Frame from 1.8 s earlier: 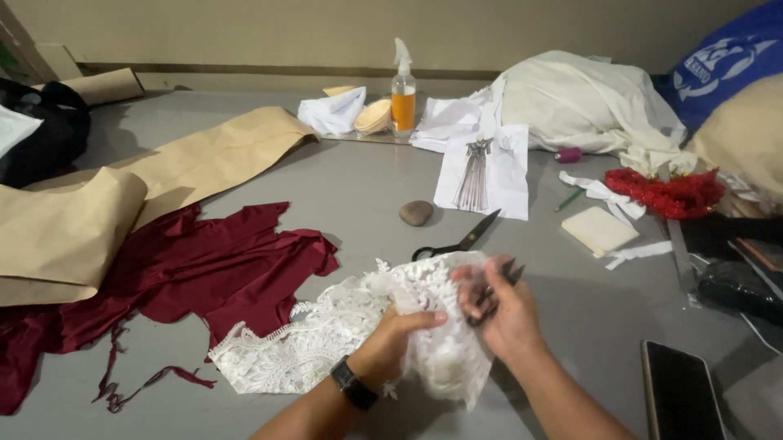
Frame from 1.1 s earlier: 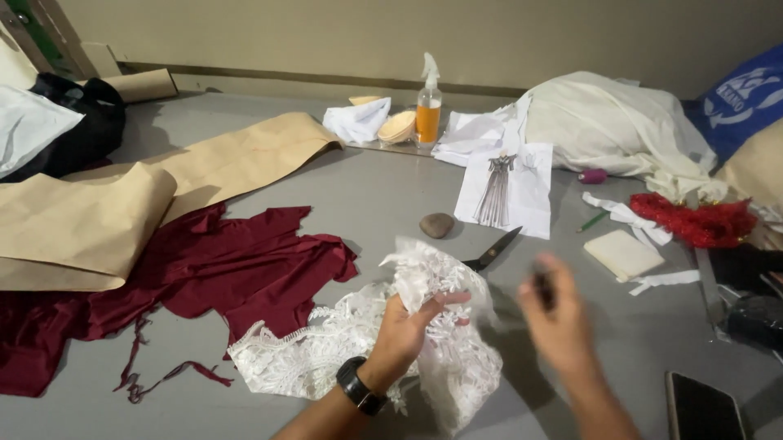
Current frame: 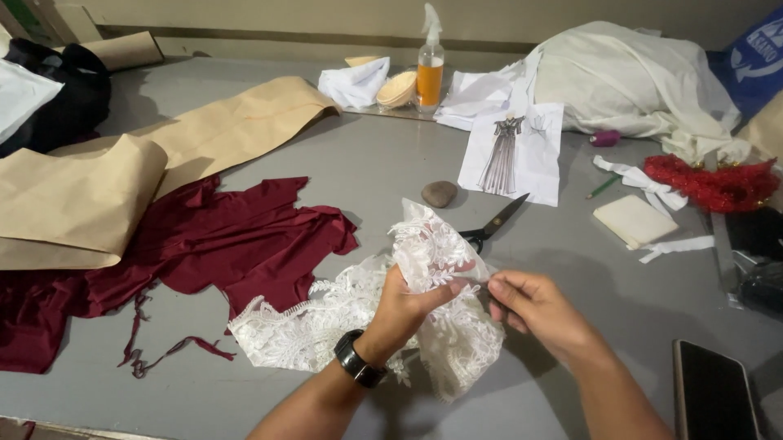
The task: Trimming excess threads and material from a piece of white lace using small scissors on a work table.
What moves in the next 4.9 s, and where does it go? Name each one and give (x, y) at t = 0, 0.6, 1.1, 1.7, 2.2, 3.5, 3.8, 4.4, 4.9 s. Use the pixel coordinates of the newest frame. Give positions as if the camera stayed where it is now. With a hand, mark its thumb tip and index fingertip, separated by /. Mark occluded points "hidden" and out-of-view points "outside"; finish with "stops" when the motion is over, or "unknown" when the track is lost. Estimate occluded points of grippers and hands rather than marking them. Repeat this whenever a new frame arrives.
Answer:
white lace fabric: (434, 313) (437, 315) (437, 320) (437, 331) (435, 335) (425, 309) (426, 311) (435, 315) (435, 315)
small black thread snips: (499, 299) (498, 296) (502, 297) (502, 312) (502, 319) (473, 297) (477, 289) (477, 292) (469, 290)
left hand: (465, 283)/(470, 258) (473, 285)/(462, 256) (473, 293)/(467, 264) (475, 312)/(472, 281) (470, 310)/(467, 280) (428, 268)/(463, 261) (442, 273)/(459, 258) (457, 277)/(468, 254) (457, 276)/(459, 248)
right hand: (489, 284)/(484, 303) (492, 284)/(488, 306) (492, 292)/(495, 310) (493, 313)/(494, 327) (492, 324)/(493, 337) (464, 303)/(456, 276) (471, 294)/(465, 270) (466, 295)/(467, 274) (464, 295)/(463, 278)

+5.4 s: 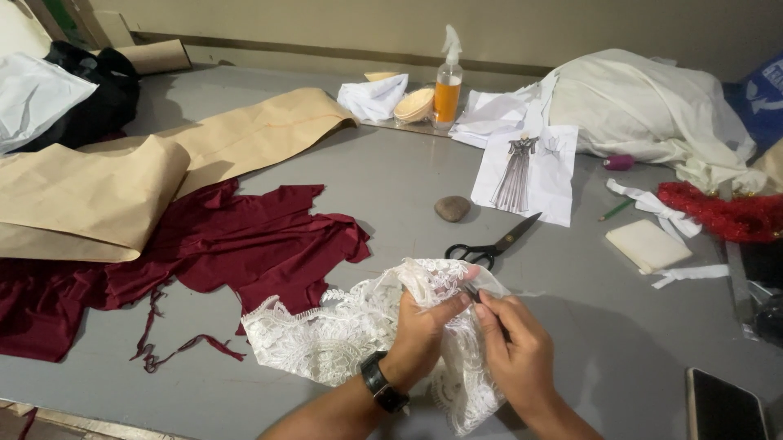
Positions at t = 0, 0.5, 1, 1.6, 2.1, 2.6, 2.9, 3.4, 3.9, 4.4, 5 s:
white lace fabric: (450, 332) (444, 328) (444, 324) (443, 326) (444, 335) (445, 338) (445, 336) (448, 339) (448, 338) (446, 365) (447, 365)
small black thread snips: (487, 308) (501, 304) (508, 305) (507, 312) (508, 330) (502, 345) (497, 343) (492, 341) (493, 342) (499, 341) (508, 338)
left hand: (471, 297)/(472, 269) (465, 288)/(471, 272) (452, 271)/(442, 264) (458, 277)/(470, 276) (475, 287)/(473, 299) (482, 298)/(470, 313) (480, 297)/(469, 312) (482, 304)/(470, 319) (473, 296)/(474, 306) (497, 358)/(496, 326) (487, 353)/(489, 321)
right hand: (480, 311)/(478, 295) (490, 305)/(482, 305) (501, 307)/(492, 315) (504, 317)/(507, 331) (497, 333)/(506, 350) (490, 350)/(497, 368) (486, 349)/(492, 362) (492, 342)/(497, 357) stops

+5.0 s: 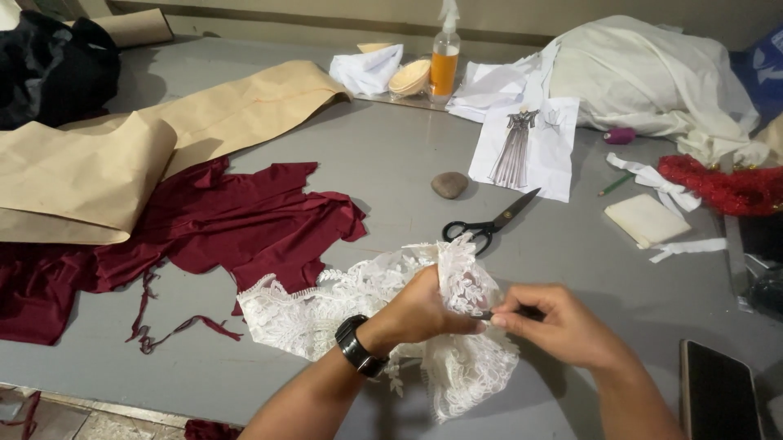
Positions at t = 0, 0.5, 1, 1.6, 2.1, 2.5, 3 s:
white lace fabric: (445, 342) (446, 315) (445, 310) (441, 318) (444, 325) stops
small black thread snips: (507, 314) (507, 292) (499, 286) (503, 289) stops
left hand: (486, 330)/(488, 298) (484, 293)/(480, 271) (479, 283)/(456, 257) (483, 293)/(477, 281) (488, 311)/(481, 289) stops
right hand: (494, 320)/(501, 330) (497, 296)/(503, 300) (492, 290)/(493, 291) (497, 294)/(494, 298) (498, 305)/(502, 313) (493, 303)/(495, 310) (494, 302)/(495, 310)

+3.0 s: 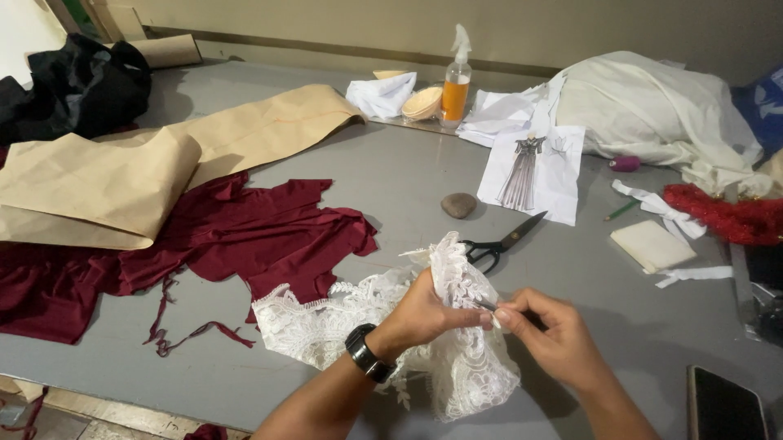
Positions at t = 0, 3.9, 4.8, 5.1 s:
white lace fabric: (448, 337) (408, 280) (431, 303) (445, 294)
small black thread snips: (509, 312) (477, 347) (448, 374) (449, 370)
left hand: (495, 320)/(489, 304) (463, 318)/(480, 311) (423, 259)/(472, 253) (439, 269)/(460, 289)
right hand: (500, 317)/(501, 325) (482, 346)/(456, 316) (463, 372)/(441, 332) (434, 375)/(442, 317)

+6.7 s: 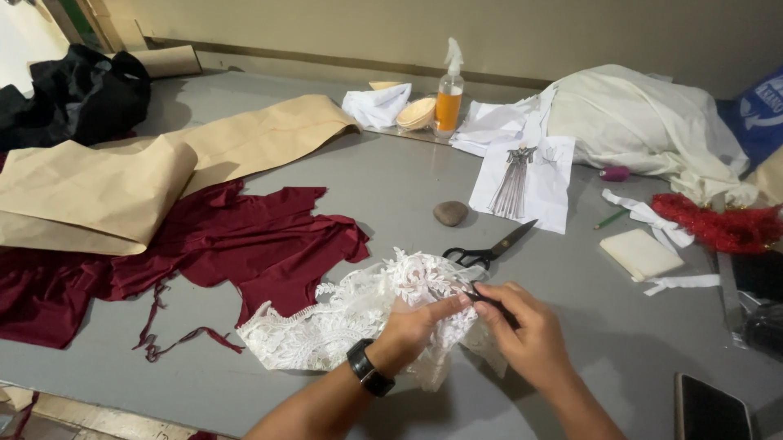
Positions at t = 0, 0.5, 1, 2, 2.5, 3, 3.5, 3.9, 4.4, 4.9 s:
white lace fabric: (398, 296) (386, 299) (383, 297) (378, 297) (385, 302) (382, 304) (381, 305) (382, 305) stops
left hand: (467, 300)/(457, 309) (467, 297)/(444, 317) (468, 298)/(460, 299) (466, 298)/(405, 278) (460, 298)/(467, 306) (467, 299)/(459, 297) (466, 302)/(432, 295) (466, 301)/(464, 305) (463, 303)/(474, 296) (468, 299)/(478, 295)
right hand: (480, 308)/(477, 287) (476, 309)/(474, 291) (477, 308)/(475, 293) (485, 309)/(481, 297) (477, 307)/(478, 292) (479, 306)/(479, 290) (479, 311)/(478, 294) (480, 307)/(479, 300) stops

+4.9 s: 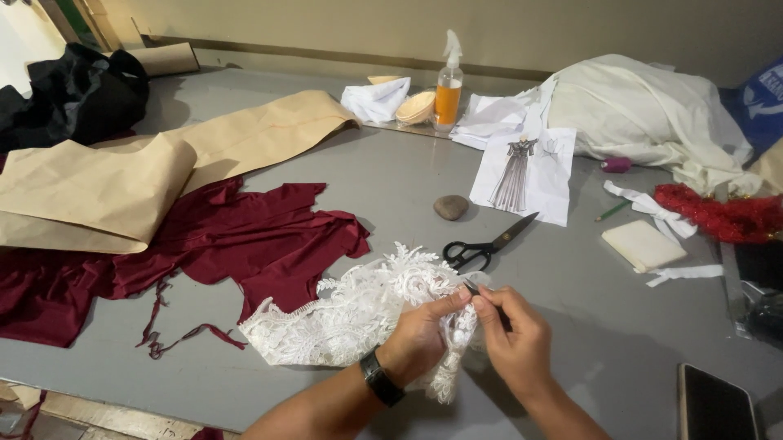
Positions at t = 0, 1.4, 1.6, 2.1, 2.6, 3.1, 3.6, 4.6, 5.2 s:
white lace fabric: (389, 298) (397, 286) (398, 285) (396, 286) (398, 286) (399, 282) (400, 285) (398, 283) (392, 297)
small black thread snips: (488, 303) (506, 301) (507, 301) (505, 316) (507, 324) (505, 299) (500, 302) (499, 301) (489, 304)
left hand: (469, 292)/(478, 288) (474, 301)/(460, 261) (477, 306)/(465, 270) (478, 322)/(467, 280) (476, 333)/(472, 281) (475, 296)/(453, 273) (477, 295)/(469, 270) (468, 290)/(447, 267) (471, 294)/(479, 285)
right hand: (478, 304)/(478, 297) (493, 303)/(492, 306) (494, 306)/(494, 309) (494, 316)/(499, 329) (495, 330)/(501, 341) (491, 303)/(495, 308) (486, 303)/(490, 303) stops

